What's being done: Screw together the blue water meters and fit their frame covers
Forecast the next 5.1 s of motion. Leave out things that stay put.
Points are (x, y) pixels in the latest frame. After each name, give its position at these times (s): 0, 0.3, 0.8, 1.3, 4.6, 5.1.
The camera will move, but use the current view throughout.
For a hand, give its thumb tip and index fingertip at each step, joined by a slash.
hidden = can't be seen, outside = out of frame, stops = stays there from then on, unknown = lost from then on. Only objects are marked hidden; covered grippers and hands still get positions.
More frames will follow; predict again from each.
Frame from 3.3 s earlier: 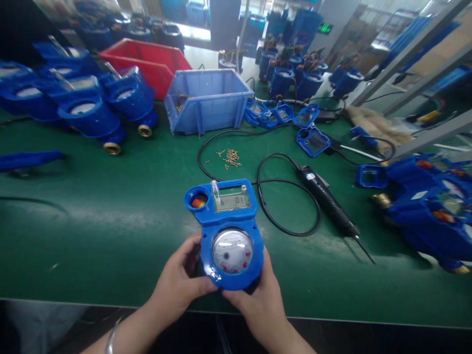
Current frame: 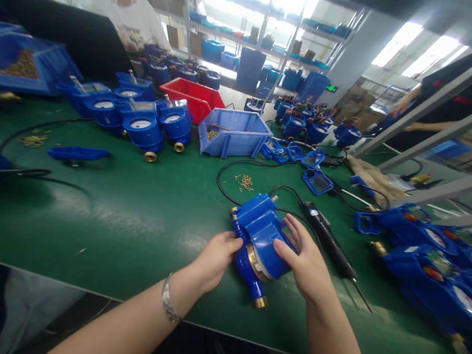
blue water meter with brass fittings: (260, 244) (266, 243) (265, 257) (265, 256) hidden (116, 159)
blue water meter with brass fittings: (424, 280) (424, 280) (424, 280) (424, 280) (416, 284) (401, 270)
left hand: (249, 241)/(248, 236) (257, 231)/(252, 227) (259, 249)/(252, 232) (262, 259)/(259, 240) unknown
right hand: (274, 237)/(285, 215) (295, 243)/(290, 225) (291, 259)/(279, 242) (283, 279)/(277, 257) (462, 304)/(464, 308) (429, 266)/(418, 262)

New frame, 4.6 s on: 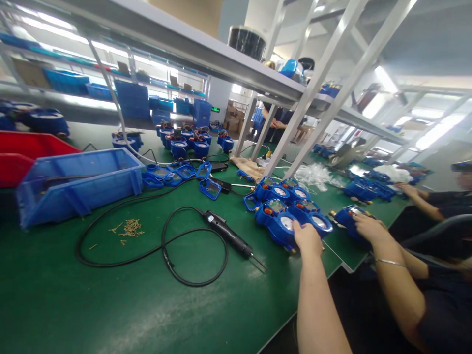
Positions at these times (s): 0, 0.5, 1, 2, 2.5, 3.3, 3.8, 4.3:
blue water meter with brass fittings: (280, 224) (268, 222) (179, 292) (87, 341) (89, 346) (74, 337) stops
blue frame cover with clear window: (210, 188) (210, 188) (210, 188) (211, 185) (198, 197) (159, 307) (154, 311) (148, 323)
right hand: (296, 221)/(298, 222) (275, 211)/(273, 211) (193, 277)/(201, 248) (212, 177)/(217, 174) (199, 193)/(203, 186) (150, 288)/(146, 274) (167, 274)/(164, 266) (154, 286)/(149, 278)

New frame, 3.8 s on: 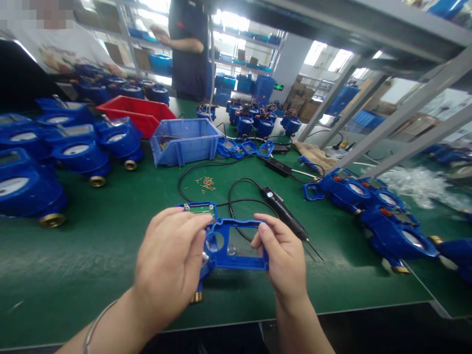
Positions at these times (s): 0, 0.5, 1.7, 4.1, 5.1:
blue frame cover with clear window: (235, 245) (228, 251) (223, 249) (172, 304) (203, 217)
left hand: (209, 236)/(214, 231) (245, 316)/(255, 251) (246, 280)/(238, 239) (175, 258)/(198, 258) (156, 196)/(188, 205)
right hand: (259, 221)/(252, 215) (251, 224)/(244, 219) (249, 224)/(241, 218) (182, 276)/(173, 262) (191, 224)/(188, 195)

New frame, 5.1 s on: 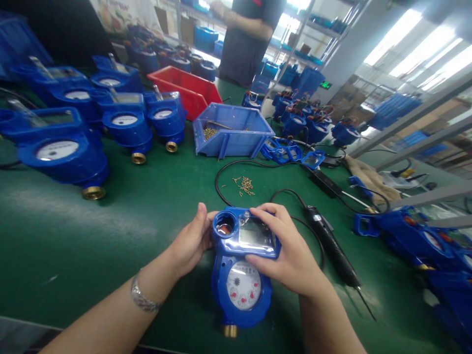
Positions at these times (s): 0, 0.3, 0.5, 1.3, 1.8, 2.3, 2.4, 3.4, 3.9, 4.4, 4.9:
blue water meter with brass fittings: (242, 271) (241, 271) (242, 272) (241, 271) (240, 269) (238, 270) (239, 270) (239, 270) (238, 265) (242, 252) (236, 263)
blue frame cover with clear window: (246, 232) (244, 234) (244, 234) (243, 235) (243, 234) (241, 234) (241, 235) (241, 234) (245, 237) (248, 301) hidden
left hand: (206, 201)/(235, 218) (207, 200)/(236, 217) (205, 201)/(235, 218) (235, 256)/(235, 218) (244, 246)/(237, 221) (242, 245)/(234, 221) (241, 245)/(233, 221) (242, 243)/(231, 220) (248, 257)/(245, 228) (222, 263)/(234, 233) (218, 251)/(235, 260)
right hand: (246, 252)/(246, 212) (244, 254)/(243, 214) (246, 255)/(243, 214) (245, 257)/(244, 216) (261, 210)/(243, 219) (256, 210)/(248, 220) (255, 211)/(247, 218) (258, 210)/(248, 218) (265, 212)/(252, 217) (269, 276)/(266, 237) (266, 299)/(270, 279)

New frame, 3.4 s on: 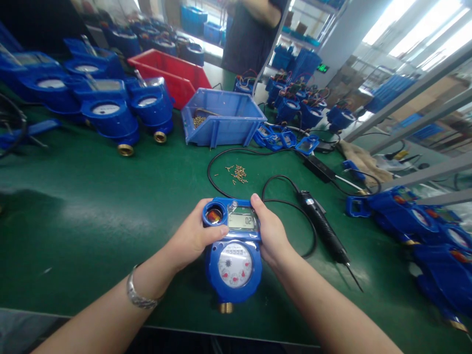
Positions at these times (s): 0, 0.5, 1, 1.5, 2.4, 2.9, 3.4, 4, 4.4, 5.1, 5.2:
blue water meter with brass fittings: (233, 253) (233, 254) (238, 242) (232, 252) (227, 249) (218, 230) (208, 210) stops
blue frame cover with clear window: (232, 218) (235, 220) (239, 278) hidden hidden hidden hidden hidden hidden hidden hidden
small brass screws: hidden hidden hidden hidden hidden hidden hidden (247, 178) (233, 204) (226, 208) (228, 205)
left hand: (232, 226)/(223, 205) (236, 237)/(235, 212) (214, 246)/(225, 216) (208, 234)/(228, 243) (222, 249)/(233, 234) (215, 229)/(222, 225) (197, 213)/(202, 213) (197, 212)/(207, 211) stops
right hand: (249, 194)/(239, 203) (254, 194)/(242, 201) (260, 255)/(254, 217) (259, 277)/(259, 257) (244, 259)/(237, 253) (227, 235)/(213, 223) (242, 181)/(245, 179) (241, 180)/(243, 179) (237, 207)/(231, 207) (229, 206)/(223, 212) (234, 205)/(227, 209)

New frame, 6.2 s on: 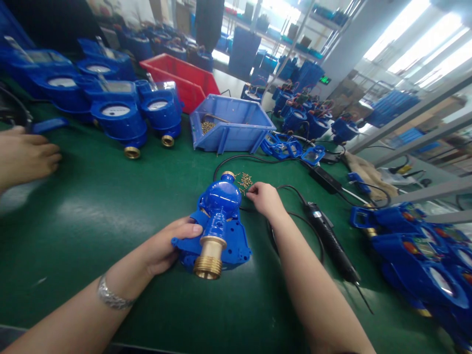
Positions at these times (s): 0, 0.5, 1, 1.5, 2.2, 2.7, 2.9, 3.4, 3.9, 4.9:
blue water meter with brass fittings: (217, 226) (213, 218) (205, 209) (207, 210) (232, 252) (241, 254) stops
black corded electric screwdriver: (332, 242) (332, 242) (332, 242) (332, 242) (338, 218) (433, 251) (402, 222) (348, 195) (339, 197) (413, 271)
small brass screw: (247, 194) (259, 209) (209, 258) (203, 261) hidden hidden hidden hidden hidden hidden
left hand: (207, 228)/(217, 223) (205, 222)/(212, 215) (200, 222)/(198, 209) (200, 225)/(196, 208) (225, 248)/(229, 248) (236, 251)/(243, 245) (235, 251)/(242, 244) (236, 250)/(241, 241) (237, 250)/(240, 236) (233, 254)/(236, 241)
right hand: (248, 194)/(248, 195) (258, 199)/(255, 194) (208, 262)/(213, 261) (208, 260)/(217, 251) (333, 233)/(353, 219) (417, 240)/(458, 208) (359, 215)/(386, 182) (292, 209)/(307, 191) (292, 212)/(304, 195) (337, 270)/(356, 241)

